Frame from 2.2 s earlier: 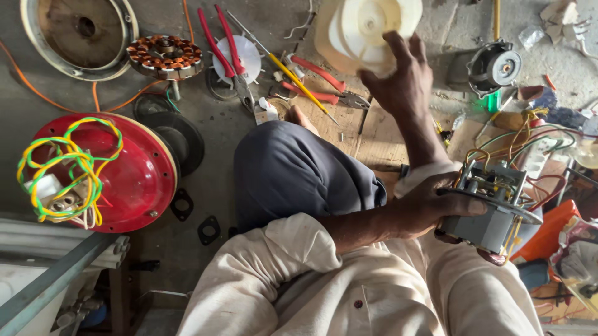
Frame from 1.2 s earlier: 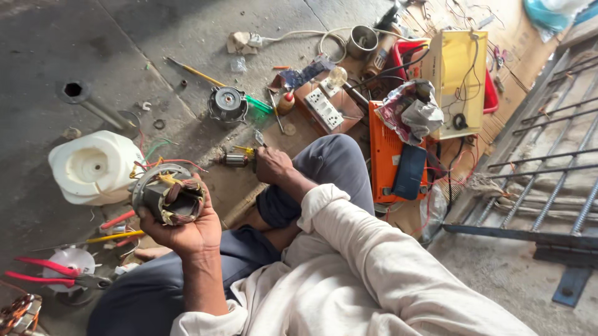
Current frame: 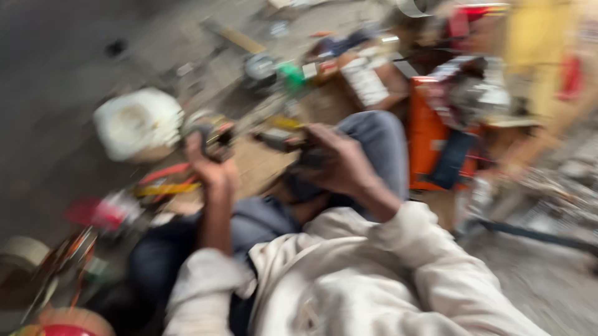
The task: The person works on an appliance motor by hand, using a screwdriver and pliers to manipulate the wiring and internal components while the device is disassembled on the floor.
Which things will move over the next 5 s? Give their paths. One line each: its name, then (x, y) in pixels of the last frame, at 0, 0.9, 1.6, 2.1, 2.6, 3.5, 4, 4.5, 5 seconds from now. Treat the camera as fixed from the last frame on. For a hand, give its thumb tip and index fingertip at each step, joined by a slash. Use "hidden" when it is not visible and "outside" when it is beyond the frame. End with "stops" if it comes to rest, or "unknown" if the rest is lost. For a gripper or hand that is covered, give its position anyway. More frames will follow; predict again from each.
motor stator with colored wires: (210, 135) (224, 131) (236, 130) (253, 139) (256, 138) (247, 148) (246, 142) (224, 129) (228, 130)
motor rotor with black fan: (285, 141) (257, 142) (268, 145) (283, 161) (284, 168) (281, 170) (279, 168) (257, 145) (257, 147)
left hand: (190, 135)/(198, 124) (216, 130)/(220, 123) (238, 134)/(236, 126) (258, 159)/(235, 124) (262, 165)/(240, 124) (261, 181)/(224, 124) (261, 170)/(230, 124) (228, 139)/(220, 123) (230, 130)/(230, 126)
right hand: (300, 172)/(305, 130) (277, 168)/(277, 128) (268, 168)/(274, 131) (281, 178)/(289, 138) (294, 164)/(282, 155) (276, 188)/(278, 142) (277, 187)/(280, 141) (268, 132)/(256, 148) (257, 166)/(262, 136)

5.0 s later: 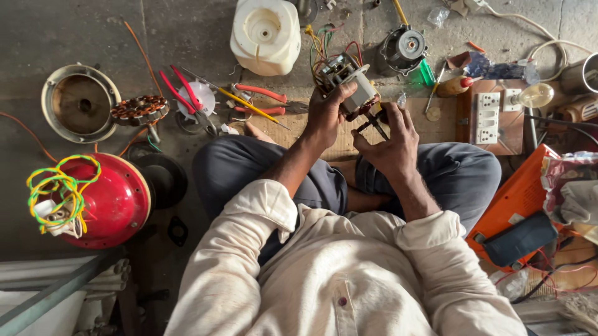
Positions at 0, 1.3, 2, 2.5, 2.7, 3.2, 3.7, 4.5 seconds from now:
motor stator with colored wires: (348, 86) (301, 64) (304, 68) (321, 66) (347, 88) (356, 106) (345, 100) (348, 93)
motor rotor with black fan: (370, 117) (369, 125) (366, 129) (374, 127) (373, 127) (385, 134) (364, 131) (374, 126)
left hand: (352, 87)/(350, 84) (273, 59)/(312, 50) (275, 62)/(310, 54) (318, 69)/(324, 56) (348, 94)/(341, 82) (361, 110)/(364, 106) (345, 108)/(345, 88) (348, 106)/(347, 89)
right hand: (358, 135)/(382, 110) (388, 147)/(379, 139) (384, 148)/(374, 139) (391, 154)/(390, 131) (387, 151)/(388, 130) (370, 151)/(391, 124) (370, 142)/(369, 121) (364, 139)/(383, 109)

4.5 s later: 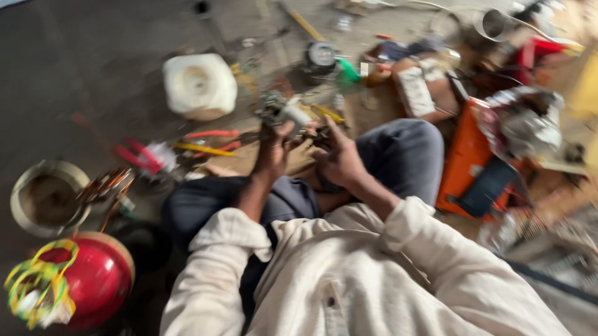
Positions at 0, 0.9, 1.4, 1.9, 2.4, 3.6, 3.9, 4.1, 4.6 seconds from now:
motor stator with colored wires: (285, 114) (296, 112) (276, 105) (281, 98) (285, 100) (292, 104) (296, 109) stops
motor rotor with black fan: (318, 135) (299, 149) (293, 136) (291, 141) hidden hidden hidden hidden hidden
orange-handled pliers: (217, 141) (217, 141) (217, 141) (236, 144) (308, 141) (347, 113) (340, 118) (335, 125) (331, 123)
left hand: (288, 126)/(284, 111) (300, 134)/(291, 99) (289, 121)/(288, 100) (299, 124)/(278, 90) (304, 127)/(261, 85) (302, 126)/(262, 87) (304, 128)/(266, 89) (304, 128)/(270, 89) (301, 127)/(272, 89)
right hand: (312, 150)/(321, 118) (311, 152)/(309, 138) (330, 106)/(336, 95) (259, 143)/(255, 136) (328, 139)/(325, 134) (357, 145)/(357, 114) (353, 151)/(347, 132) (348, 157)/(337, 129) (341, 155)/(338, 137)

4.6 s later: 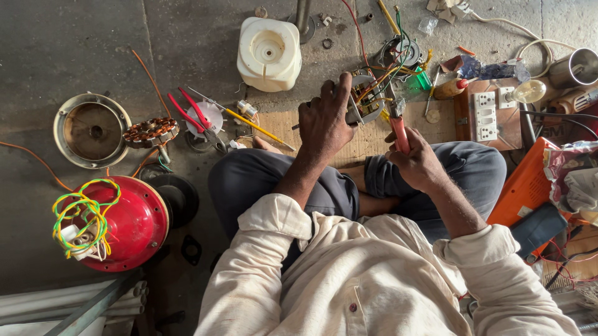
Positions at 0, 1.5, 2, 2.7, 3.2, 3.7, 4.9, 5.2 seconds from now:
motor stator with colored wires: (363, 98) (365, 95) (361, 93) (353, 86) (364, 94) stops
orange-handled pliers: (397, 121) (375, 134) stops
small translucent yellow screwdriver: (385, 116) (385, 116) (385, 116) (388, 101) (450, 89) (439, 79) stops
left hand: (358, 118)/(346, 71) (365, 126)/(346, 66) (365, 120)/(339, 62) (358, 111)/(334, 60) (367, 115)/(348, 64) stops
right hand: (389, 157)/(389, 138) (391, 84)/(396, 72) (420, 75)/(418, 70) (389, 112)/(395, 106) (483, 85)/(480, 82) (463, 72)/(461, 70) (457, 69)/(457, 70) (459, 68)/(457, 72)

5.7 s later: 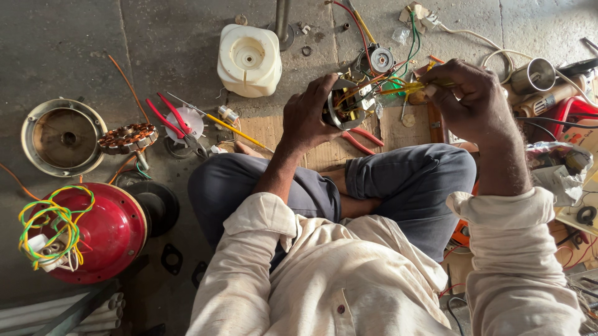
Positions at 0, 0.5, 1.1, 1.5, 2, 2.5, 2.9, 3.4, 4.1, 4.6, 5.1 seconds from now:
motor stator with colored wires: (348, 103) (349, 102) (348, 104) (349, 106) (349, 108) (351, 108) (354, 109) (355, 109) (356, 108) (316, 85) (329, 94)
small translucent yellow screwdriver: (411, 88) (415, 87) (413, 87) (412, 92) (411, 95) (445, 137) (400, 119) (400, 119) (400, 118) (359, 150) (357, 150)
left hand: (351, 128)/(333, 73) (351, 125)/(334, 72) (351, 125)/(334, 73) (353, 127)/(335, 74) (352, 128)/(338, 78) (354, 128)/(339, 77) (358, 129)/(341, 77) (359, 131)/(341, 77) (360, 130)/(341, 76) (334, 106)/(315, 85) (344, 120)/(328, 89)
right hand: (430, 87)/(424, 78) (432, 84)/(428, 75) (433, 85)/(427, 77) (434, 87)/(429, 84) (432, 90)/(423, 84) (448, 123)/(450, 118) (383, 122)/(382, 104) (380, 117)/(390, 106) (377, 115)/(388, 108) (331, 152)/(359, 115) (334, 144)/(351, 119)

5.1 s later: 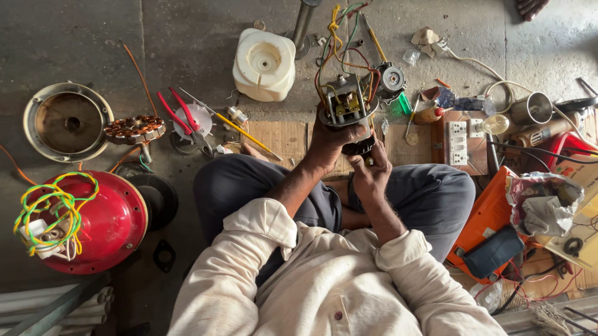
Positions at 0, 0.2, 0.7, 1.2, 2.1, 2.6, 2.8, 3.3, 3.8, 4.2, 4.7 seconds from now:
motor stator with colored wires: (346, 105) (348, 108) (348, 112) (341, 122) (349, 108) (335, 103) (326, 100) (321, 101) (321, 105) (322, 105) (327, 108)
motor rotor with black fan: (357, 145) (359, 146) (361, 150) (352, 164) (357, 148) (355, 137) (348, 132) (344, 128) (345, 130) stops
small translucent yellow screwdriver: (369, 161) (371, 162) (373, 167) (368, 175) (364, 160) (368, 156) (364, 154) (365, 142) (393, 121) (413, 107) (413, 107)
left hand: (359, 131)/(345, 100) (362, 135)/(348, 102) (357, 140)/(354, 106) (328, 150)/(358, 122) (364, 134)/(345, 98) (343, 115)/(337, 103) (336, 110)/(332, 100) (330, 104)/(328, 100) (331, 105)/(328, 106) (331, 107)/(323, 105) (335, 110)/(329, 108)
right hand: (347, 154)/(364, 131) (351, 155)/(361, 136) (349, 162)/(380, 132) (337, 169)/(375, 152) (349, 158)/(356, 137) (345, 151)/(369, 124) (341, 145)/(368, 118) (349, 134)/(357, 122) (369, 121)/(373, 112) (337, 149)/(359, 117) (340, 143)/(344, 124)

